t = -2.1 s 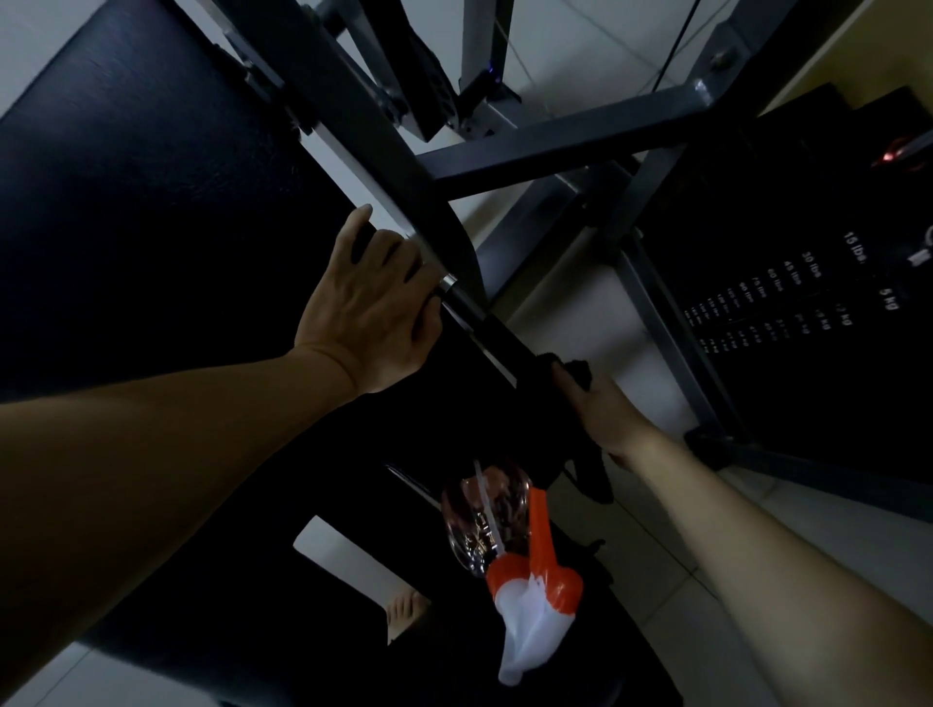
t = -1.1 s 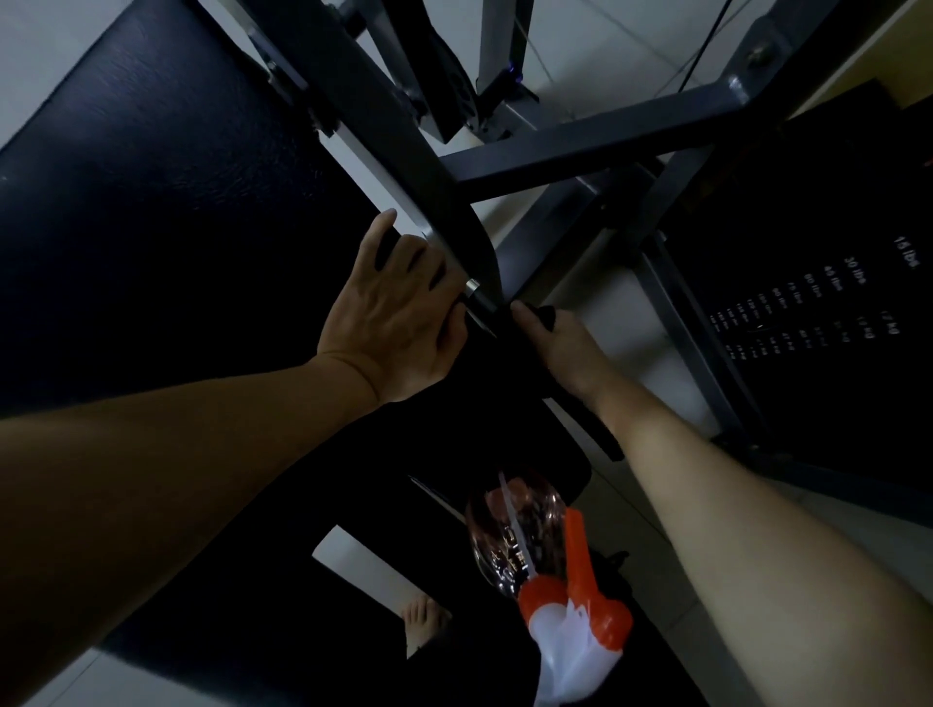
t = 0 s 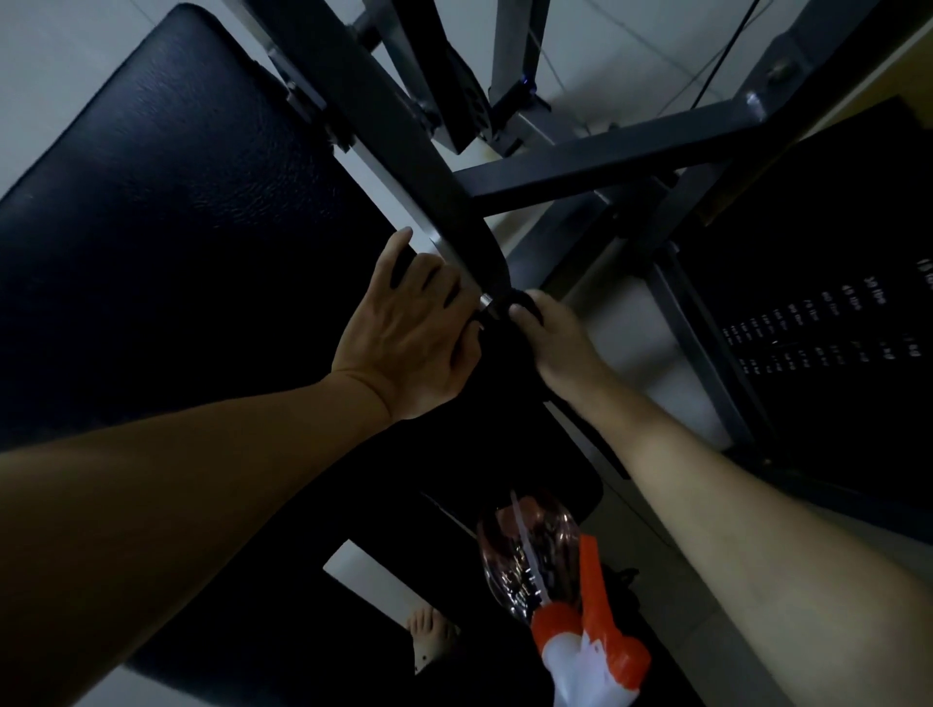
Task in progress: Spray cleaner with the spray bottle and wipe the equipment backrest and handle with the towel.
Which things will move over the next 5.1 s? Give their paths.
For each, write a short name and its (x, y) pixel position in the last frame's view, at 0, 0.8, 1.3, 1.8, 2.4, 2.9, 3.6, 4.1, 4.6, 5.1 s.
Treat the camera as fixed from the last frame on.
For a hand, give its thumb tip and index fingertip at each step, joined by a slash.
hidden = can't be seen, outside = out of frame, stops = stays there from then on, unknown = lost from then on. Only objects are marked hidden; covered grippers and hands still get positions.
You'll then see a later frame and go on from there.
dark brown towel: (513, 347) (508, 350) (468, 307) (484, 319) (476, 321) (487, 339) (504, 340) (505, 351) (566, 355) (537, 377)
left hand: (476, 319)/(452, 306) (475, 320)/(453, 305) (399, 307)/(402, 243) stops
right hand: (514, 304)/(504, 321) (487, 318)/(492, 338) (466, 294)/(456, 308) (480, 300)/(470, 302) (469, 294)/(467, 313) (493, 329)/(501, 351) (527, 326)/(520, 350) (492, 338)/(506, 358) (589, 392)/(580, 393) (537, 391)/(535, 364)

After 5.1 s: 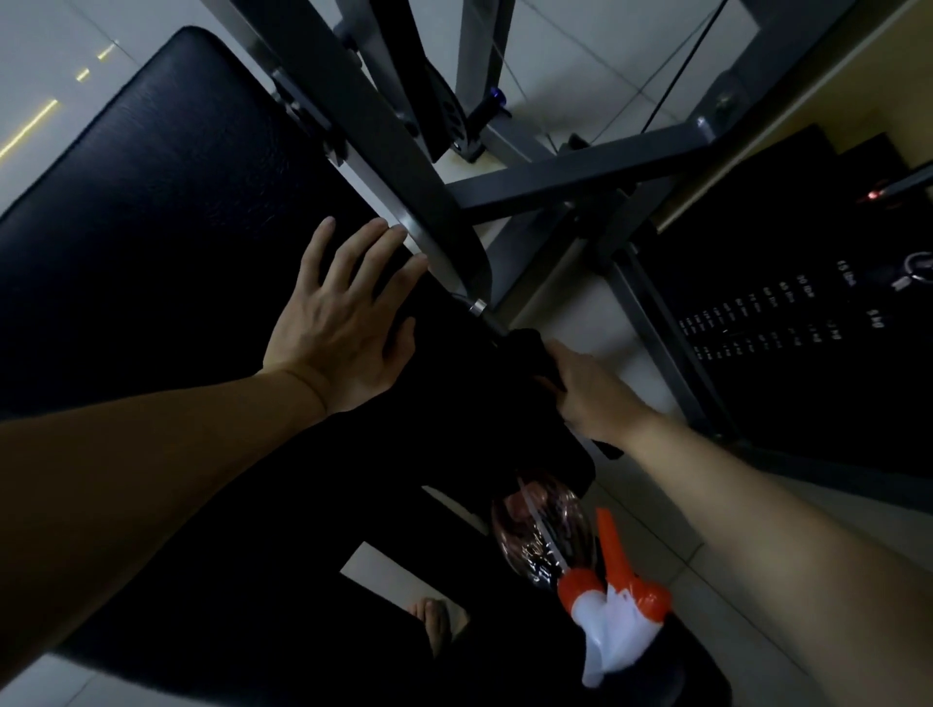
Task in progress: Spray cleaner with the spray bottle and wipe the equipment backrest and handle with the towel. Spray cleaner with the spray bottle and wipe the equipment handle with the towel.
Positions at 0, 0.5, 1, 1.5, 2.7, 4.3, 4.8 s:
dark brown towel: (531, 373) (565, 409) (576, 401) (573, 419) (726, 604) hidden hidden
left hand: (413, 317)/(410, 252) (411, 316)/(409, 254) (412, 316)/(413, 253) (411, 317)/(414, 254) outside/(572, 430) unknown
right hand: (532, 386)/(527, 361) (531, 349)/(532, 388) (588, 425)/(581, 385) (579, 397)/(573, 434) (709, 513)/(669, 482) unknown

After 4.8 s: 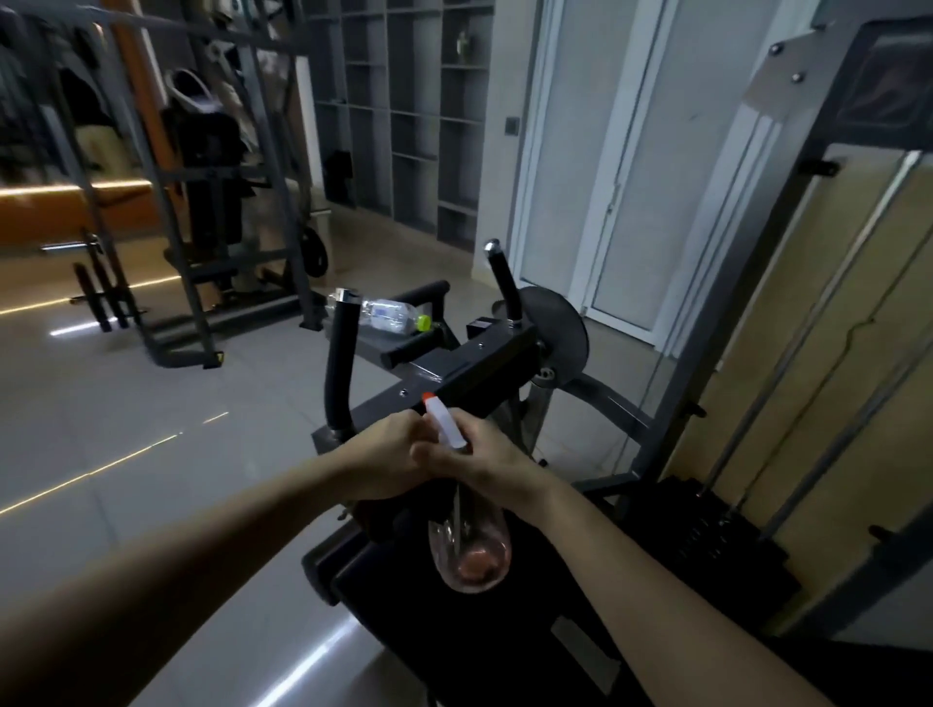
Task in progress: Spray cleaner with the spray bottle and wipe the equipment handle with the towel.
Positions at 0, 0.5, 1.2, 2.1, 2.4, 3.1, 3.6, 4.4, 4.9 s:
dark brown towel: (433, 515) (309, 538) (245, 513) (288, 432) (300, 439) (318, 473) (336, 498) (320, 464) (341, 397)
clear spray bottle with red and white trigger head: (466, 518) (410, 532) (400, 526) (459, 379) (493, 351) (489, 382) (498, 394) (475, 315) (467, 308)
right hand: (412, 444)/(418, 427) (367, 449)/(373, 456) (358, 446)/(371, 467) (414, 318)/(411, 326) (447, 307)/(431, 305) (440, 356)/(425, 356) (442, 389)/(432, 393) (420, 287)/(392, 294) (424, 277)/(420, 273)

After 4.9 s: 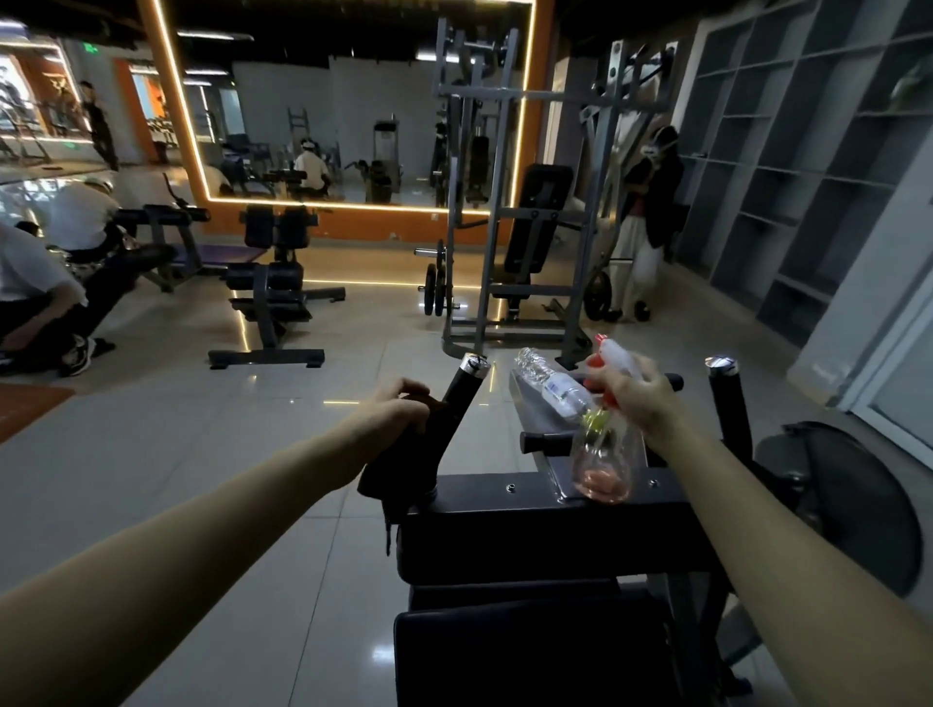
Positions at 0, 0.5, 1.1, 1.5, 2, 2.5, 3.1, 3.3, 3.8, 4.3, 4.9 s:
dark brown towel: (401, 464) (400, 400) (448, 335) (486, 345) (440, 402) (439, 396) (449, 410) (437, 418) (454, 428) (447, 419) (464, 429)
clear spray bottle with red and white trigger head: (602, 434) (556, 425) (368, 330) stops
left hand: (435, 422)/(432, 401) (415, 347)/(413, 340) (456, 332)/(476, 301) (465, 298)/(481, 257) (439, 358)/(447, 365) (456, 366)/(461, 348) (443, 416)/(448, 393) (437, 396)/(435, 401) (444, 401)/(453, 405) (445, 401)/(451, 407) (443, 403)/(446, 414)
right hand: (584, 371)/(590, 364) (558, 373)/(585, 379) (581, 304)/(567, 292) (549, 322)/(533, 304) (445, 347)/(454, 355) (464, 361)/(462, 350) (440, 355)/(469, 376) (454, 356)/(463, 378) (475, 366)/(487, 361) (469, 356)/(475, 363) (466, 350)/(471, 369)

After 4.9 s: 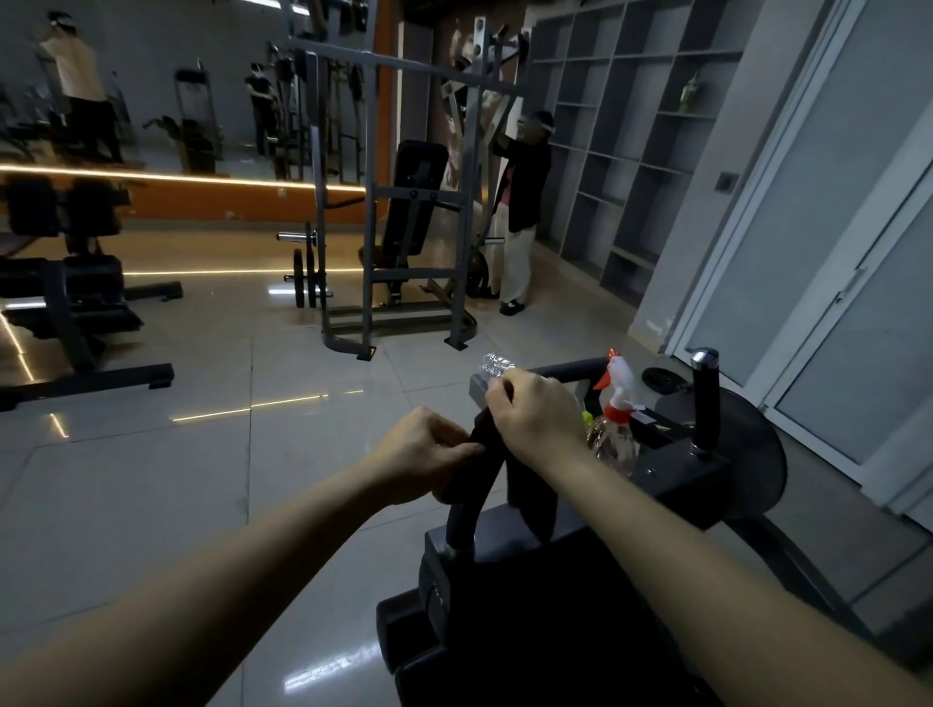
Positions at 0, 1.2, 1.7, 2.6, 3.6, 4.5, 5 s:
dark brown towel: (510, 469) (510, 459) (489, 480) (514, 455) (503, 452) (500, 358) (477, 460)
left hand: (478, 444)/(476, 454) (478, 443)/(472, 460) (477, 444)/(477, 460) (486, 443)/(484, 459) (482, 444)/(485, 457) (456, 271)/(460, 275) (422, 391)/(423, 387)
right hand: (495, 380)/(505, 401) (483, 390)/(489, 387) (479, 406)/(494, 398) (479, 400)/(487, 400) (502, 375)/(503, 388) (557, 354)/(547, 350) (537, 428)/(544, 428)

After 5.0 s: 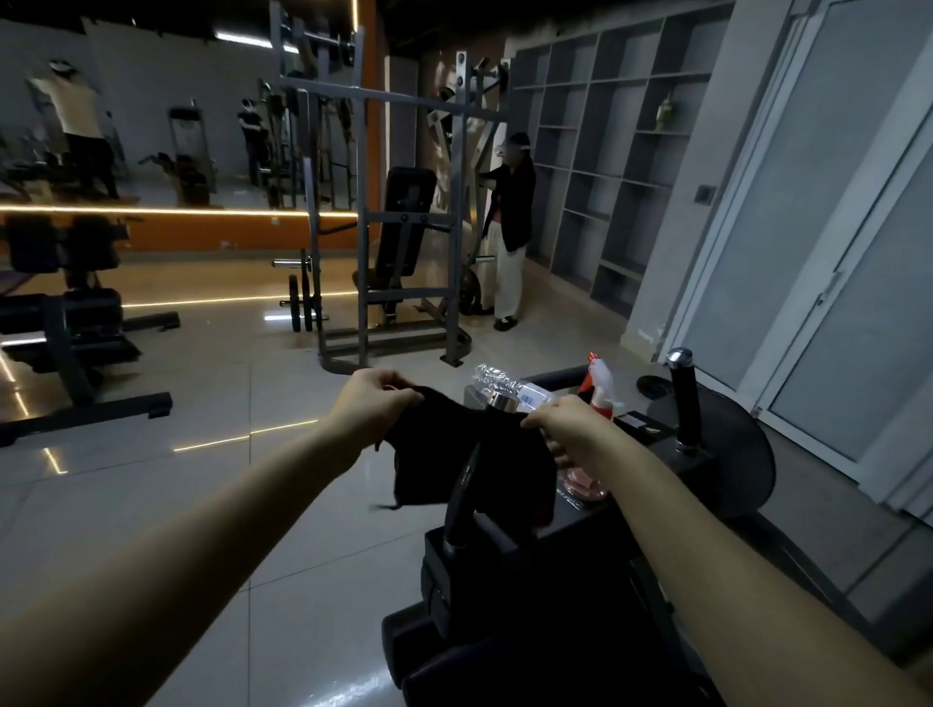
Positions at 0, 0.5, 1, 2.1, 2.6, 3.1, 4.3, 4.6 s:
dark brown towel: (469, 459) (498, 467) (473, 449) (511, 437) (490, 489) (486, 490) (502, 459) (490, 496)
left hand: (416, 397)/(417, 394) (501, 425)/(486, 407) (501, 424)/(498, 442) (521, 433)/(498, 428) (515, 454)/(529, 447) (516, 453)/(526, 441) (516, 421)/(508, 421) (493, 472)/(479, 441)
right hand: (524, 428)/(530, 427) (521, 439)/(509, 418) (497, 423)/(508, 424) (510, 376)/(506, 398) (484, 385)/(474, 403) (489, 385)/(482, 401) (511, 463)/(502, 436) (499, 508)/(488, 490)

